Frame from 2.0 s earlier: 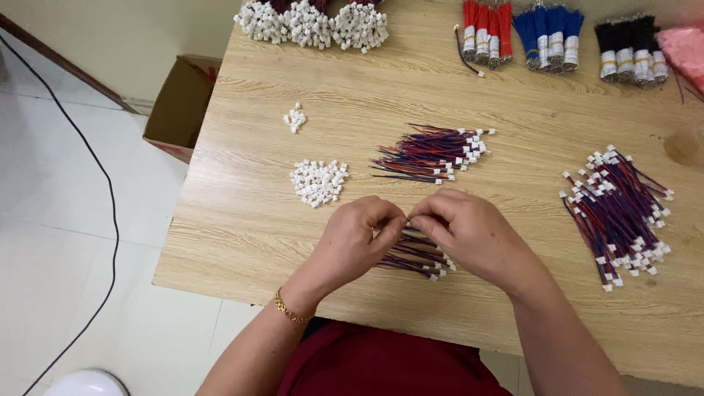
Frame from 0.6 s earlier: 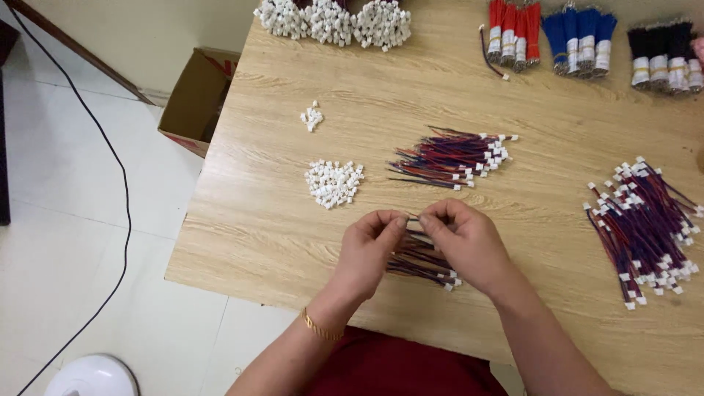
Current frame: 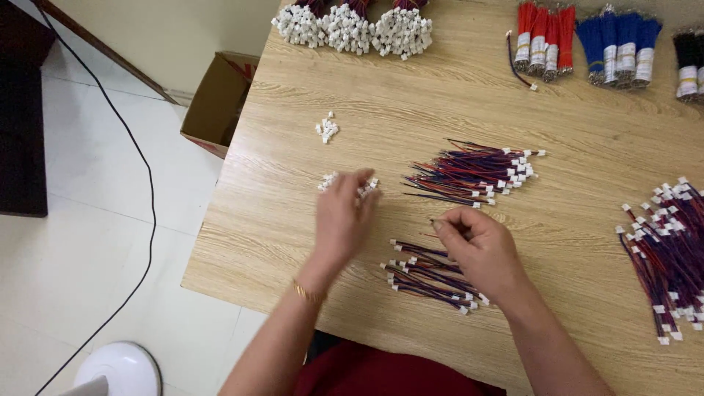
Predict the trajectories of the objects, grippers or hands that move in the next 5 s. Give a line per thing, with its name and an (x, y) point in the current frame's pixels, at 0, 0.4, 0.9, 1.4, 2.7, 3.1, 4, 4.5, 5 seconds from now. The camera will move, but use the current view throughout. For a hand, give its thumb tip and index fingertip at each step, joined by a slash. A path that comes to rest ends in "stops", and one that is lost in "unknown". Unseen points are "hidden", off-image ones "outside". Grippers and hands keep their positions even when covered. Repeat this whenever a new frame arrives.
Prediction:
red, blue and black wire lead: (453, 229) (459, 228) (466, 236) (446, 259) stops
small white connector housing: hidden hidden (406, 208) (427, 244) (424, 254) (426, 253) stops
left hand: (377, 191)/(376, 181) (378, 194)/(375, 184) (404, 209)/(401, 199) (421, 241)/(427, 232) (417, 250)/(424, 241) (420, 249)/(427, 239) stops
right hand: (438, 228)/(436, 228) (444, 230)/(441, 229) (449, 235)/(449, 234) (440, 260)/(443, 263) (438, 270)/(442, 276) (441, 268)/(444, 274) (443, 269)/(448, 273) (444, 268)/(448, 275) (446, 263)/(448, 267)

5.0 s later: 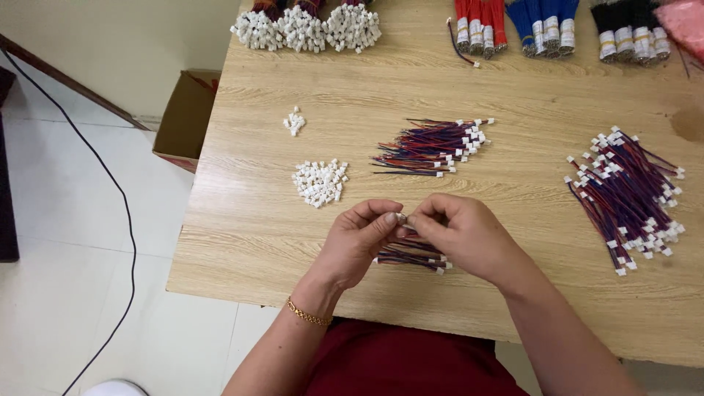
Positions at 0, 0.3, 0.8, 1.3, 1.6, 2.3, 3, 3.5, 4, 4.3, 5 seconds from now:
red, blue and black wire lead: (414, 222) (415, 224) (413, 224) (414, 228) (431, 229) (412, 230) (410, 225) (414, 208) (405, 215) stops
red, blue and black wire lead: hidden hidden hidden hidden hidden hidden hidden hidden (428, 166) (431, 197) (414, 209)
small white connector housing: (400, 218) (404, 220) (400, 221) (402, 225) (399, 218) (389, 223) (396, 224) (380, 210) hidden hidden hidden
left hand: (394, 215)/(399, 207) (401, 220)/(404, 211) (397, 222)/(400, 215) (403, 226)/(405, 216) (394, 216)/(396, 208) (383, 223)/(386, 215) (393, 227)/(396, 220) (373, 220)/(377, 213) (380, 204)/(385, 189) (428, 213)/(427, 178) (375, 218)/(380, 219)
right hand: (413, 221)/(416, 226) (412, 222)/(417, 223) (411, 229)/(411, 234) (410, 229)/(411, 234) (408, 232)/(406, 226) (399, 234)/(405, 239) (404, 232)/(407, 232) (450, 179)/(453, 169) (458, 177)/(459, 177) (444, 207)/(442, 186) (454, 215)/(450, 198)

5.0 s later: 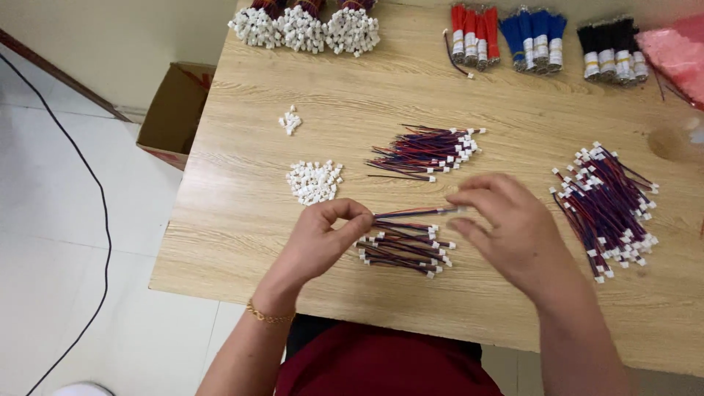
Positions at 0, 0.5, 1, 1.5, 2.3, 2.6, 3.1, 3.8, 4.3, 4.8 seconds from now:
red, blue and black wire lead: (411, 212) (392, 214) (396, 210) (391, 207) (410, 202) (413, 197) (414, 199) (411, 213) stops
left hand: (372, 220)/(377, 221) (379, 216)/(387, 214) (384, 210)/(386, 210) (374, 208)/(381, 213) (341, 167)/(337, 159) (339, 166)/(337, 165) (356, 176)/(367, 178) (387, 209)/(389, 208) (387, 213)/(390, 213) (379, 211)/(383, 212)
right hand: (451, 220)/(448, 203) (398, 214)/(397, 214) (404, 209)/(403, 211) (399, 207)/(396, 199) (401, 204)/(400, 203) (402, 196)/(401, 196) (401, 200)/(402, 200) (402, 212)/(401, 212) (399, 222)/(399, 223) (404, 217)/(399, 217)

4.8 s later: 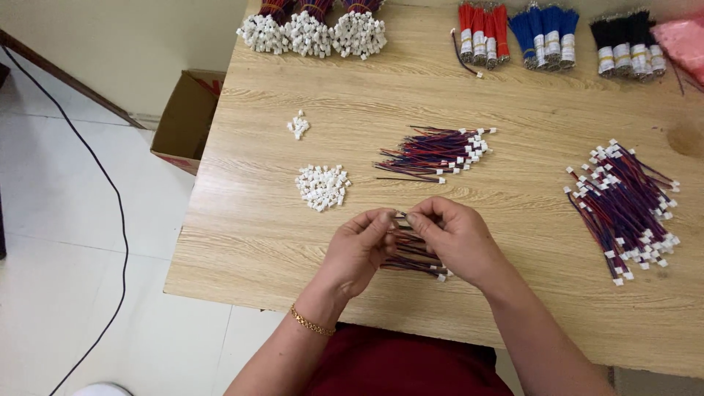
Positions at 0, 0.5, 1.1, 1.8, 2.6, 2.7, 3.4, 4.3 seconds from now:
left hand: (388, 214)/(392, 215) (385, 216)/(388, 209) (386, 218)/(393, 211) (390, 221)/(397, 213) (392, 224)/(395, 213) (395, 226)/(396, 213) (398, 227)/(399, 213) (392, 218)/(393, 205)
right hand: (413, 220)/(409, 220) (410, 228)/(411, 226) (413, 229)/(415, 230) (414, 229)/(417, 231) (414, 234)/(417, 236) (413, 235)/(417, 238) (410, 237)/(415, 241) (413, 235)/(412, 229)

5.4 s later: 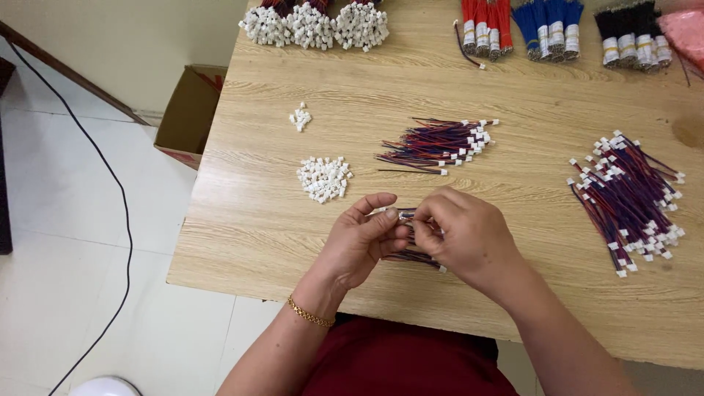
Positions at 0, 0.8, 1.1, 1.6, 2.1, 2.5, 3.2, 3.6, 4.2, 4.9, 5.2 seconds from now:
red, blue and black wire lead: (422, 220) (412, 208) (423, 200) (412, 203) stops
red, blue and black wire lead: (410, 171) (410, 171) (410, 171) (425, 185) (447, 194) (419, 208) (412, 207) (409, 203) (402, 208) (425, 198) (421, 200)
left hand: (391, 214)/(392, 202) (397, 214)/(397, 205) (386, 211)/(390, 206) (426, 198)/(427, 166) (403, 201)/(405, 211) (403, 211)/(405, 216) (400, 205)/(402, 206) (388, 202)/(394, 208) (384, 201)/(388, 206) (350, 175)/(350, 173) (349, 173)/(348, 176)
right hand: (419, 218)/(423, 223) (408, 219)/(413, 219) (446, 189)/(451, 179) (443, 195)/(450, 186) (489, 196)/(497, 190) (423, 211)/(423, 200) (420, 210)/(421, 211) (413, 208)/(411, 198) (402, 209)/(403, 205) (411, 198)/(410, 202) (405, 202)/(406, 202)

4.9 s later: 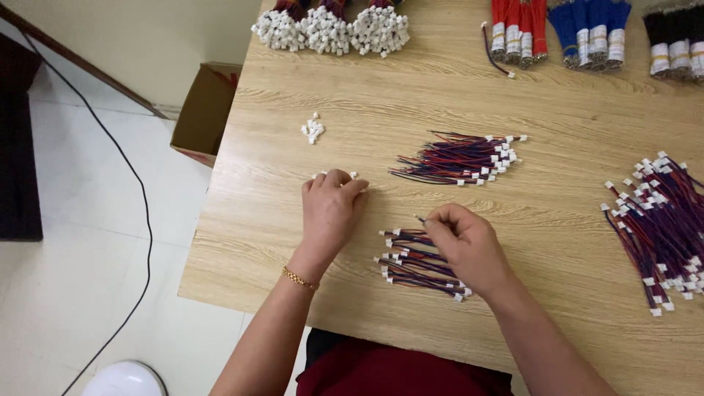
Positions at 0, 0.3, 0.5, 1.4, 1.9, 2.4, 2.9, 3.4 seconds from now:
red, blue and black wire lead: (442, 225) (438, 227) (439, 233) (429, 253) (424, 250) (423, 242) (422, 246) (423, 248)
left hand: (364, 194)/(364, 192) (363, 189)/(362, 193) (372, 194)/(373, 191) (403, 244)/(410, 243) (402, 241)/(403, 241) (397, 233)/(404, 235) (401, 234)/(408, 236) (402, 239)/(408, 240)
right hand: (427, 225)/(426, 229) (421, 228)/(422, 228) (423, 234)/(425, 232) (424, 256)/(423, 257) (417, 253)/(421, 252) (417, 244)/(418, 244) (417, 247)/(422, 247) (423, 249)/(422, 250)

